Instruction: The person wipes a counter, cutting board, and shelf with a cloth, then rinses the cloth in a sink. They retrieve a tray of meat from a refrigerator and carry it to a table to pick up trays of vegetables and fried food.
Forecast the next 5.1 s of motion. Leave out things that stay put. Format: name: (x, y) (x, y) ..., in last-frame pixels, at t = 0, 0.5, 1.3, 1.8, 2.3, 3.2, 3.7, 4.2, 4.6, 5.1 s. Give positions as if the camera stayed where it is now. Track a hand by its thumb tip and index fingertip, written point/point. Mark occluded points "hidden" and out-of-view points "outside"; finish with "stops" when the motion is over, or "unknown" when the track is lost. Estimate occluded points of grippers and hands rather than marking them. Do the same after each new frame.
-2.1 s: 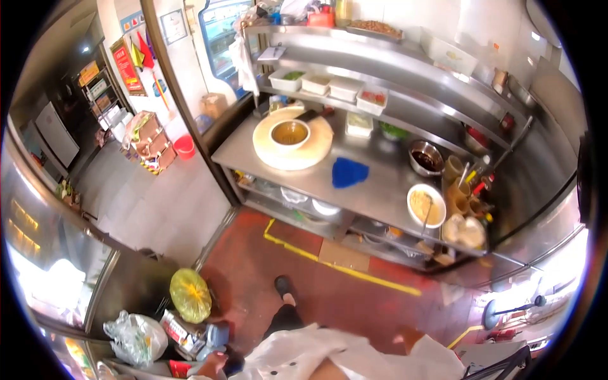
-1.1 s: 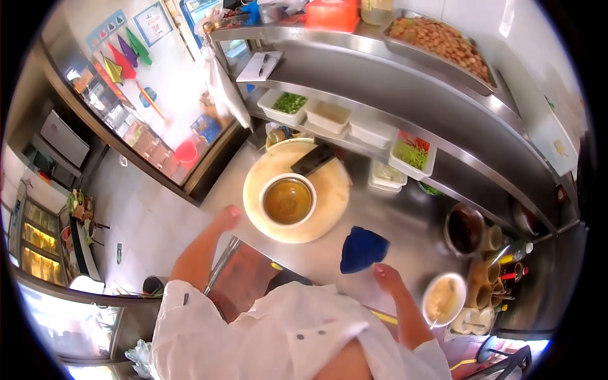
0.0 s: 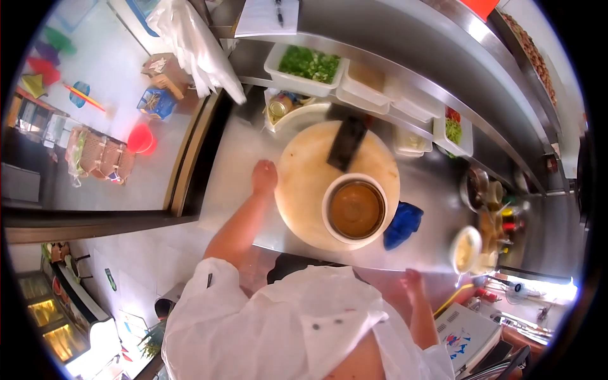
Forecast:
white container of cans and packets: (293, 110) (292, 111) (271, 153) (265, 149) (265, 149) (265, 149) (265, 149) (265, 149) hidden hidden
left hand: (270, 159)/(269, 164) (271, 115)/(265, 114) (287, 169)/(276, 175) (406, 229)/(407, 223) (402, 242)/(402, 239) (181, 337)/(182, 334) (99, 254)/(100, 252) (94, 122)/(97, 119) (148, 46)/(150, 48) (178, 30)/(180, 33)
right hand: (406, 276)/(404, 272) (387, 322)/(385, 322) (389, 295)/(389, 291) (377, 328)/(376, 325) (398, 299)/(396, 300) (158, 273)/(162, 272) (81, 231)/(88, 233) (109, 135)/(122, 136) (155, 75)/(164, 80) (229, 26)/(237, 29)

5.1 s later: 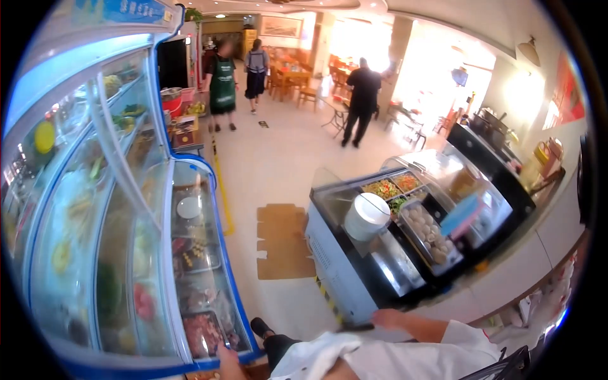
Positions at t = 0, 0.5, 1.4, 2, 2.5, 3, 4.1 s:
tray of raw meat: (202, 334) (202, 334) (204, 331) (204, 319) (243, 331) (275, 370) (204, 287)
sliding glass refrigerator lid with blue handle: (205, 309) (205, 309) (205, 309) (205, 309) (190, 252) (206, 316) (185, 356)
left hand: (220, 340)/(222, 340) (211, 319)/(215, 320) (218, 334)/(220, 334) (227, 328)/(226, 326) (283, 347)/(280, 346) (333, 358)/(324, 364) (219, 341)/(219, 339)
right hand: (372, 325)/(372, 319) (351, 298)/(353, 297) (310, 240)/(315, 241) (221, 266)/(221, 266) (205, 278)/(203, 278) (227, 339)/(220, 340) (276, 288)/(272, 290)

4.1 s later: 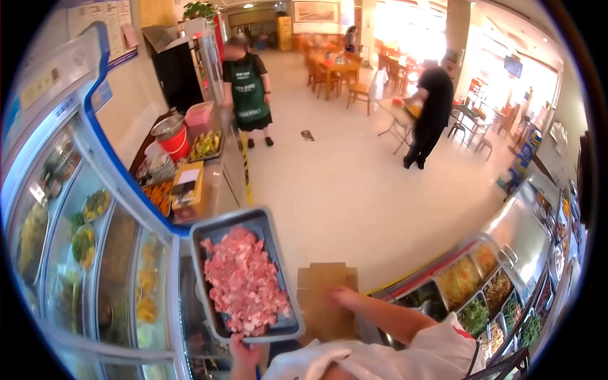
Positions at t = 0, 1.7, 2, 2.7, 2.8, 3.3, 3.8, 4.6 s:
tray of raw meat: (246, 275) (480, 134) (488, 133) (491, 121) (488, 119) (476, 115) (474, 114) (481, 120)
left hand: (240, 334)/(241, 332) (464, 134)/(465, 134) (475, 132)/(476, 132) (485, 123)/(487, 123) (484, 121)/(485, 121) (477, 117)/(478, 117) (480, 114)/(480, 114) (489, 118)/(489, 118)
right hand: (326, 294)/(320, 294) (451, 240)/(449, 245) (493, 192)/(491, 195) (503, 184)/(502, 186) (504, 179)/(503, 181) (503, 127)/(502, 128) (486, 126)/(486, 128) (485, 124)/(485, 125)

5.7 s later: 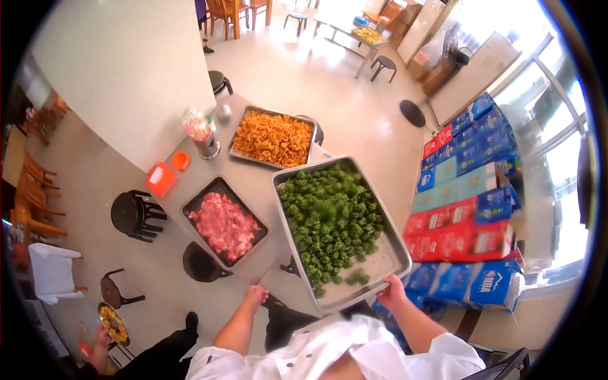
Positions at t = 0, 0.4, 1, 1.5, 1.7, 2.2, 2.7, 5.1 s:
metal tray of green vegetables: (339, 233) (363, 187) (365, 199) (331, 222) (344, 209) (346, 205) (346, 201) (391, 255)
metal tray of fried food: (273, 138) (273, 138) (273, 138) (273, 138) (283, 144) (276, 136) (288, 123) (375, 172)
left hand: (263, 288)/(265, 288) (329, 259)/(327, 256) (381, 270)/(368, 262) (390, 270)/(370, 273) (410, 249)/(390, 253) (422, 241)/(403, 249) (427, 236)/(409, 245) (457, 363)/(442, 374)
right hand: (386, 276)/(383, 274) (408, 215)/(402, 214) (427, 205)/(412, 211) (341, 152)/(343, 155) (326, 147)/(325, 149) (312, 139)/(313, 142) (325, 131)/(327, 133) (436, 288)/(427, 286)

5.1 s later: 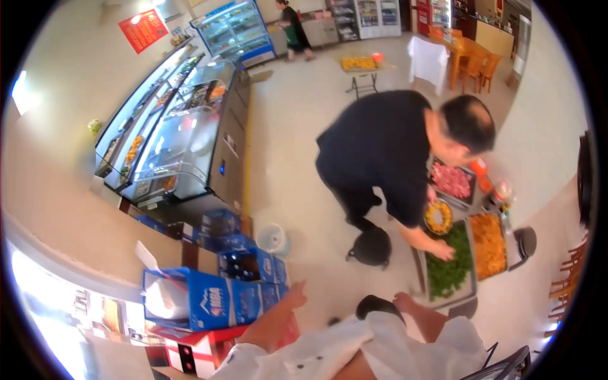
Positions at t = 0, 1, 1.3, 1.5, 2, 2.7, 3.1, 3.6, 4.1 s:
left hand: (305, 296)/(305, 282) (233, 163)/(233, 166) (237, 86)/(237, 87) (245, 81)/(245, 83) (253, 90)/(252, 92) (259, 63)/(257, 65) (251, 54)/(250, 55) (238, 39)/(237, 40) (220, 49)/(218, 50)
right hand: (394, 302)/(396, 298) (306, 141)/(307, 144) (325, 130)/(327, 131) (317, 104)/(319, 105) (296, 51)/(297, 52) (294, 42)/(294, 43) (279, 37)/(279, 37) (260, 41)/(262, 42) (228, 46)/(229, 46)

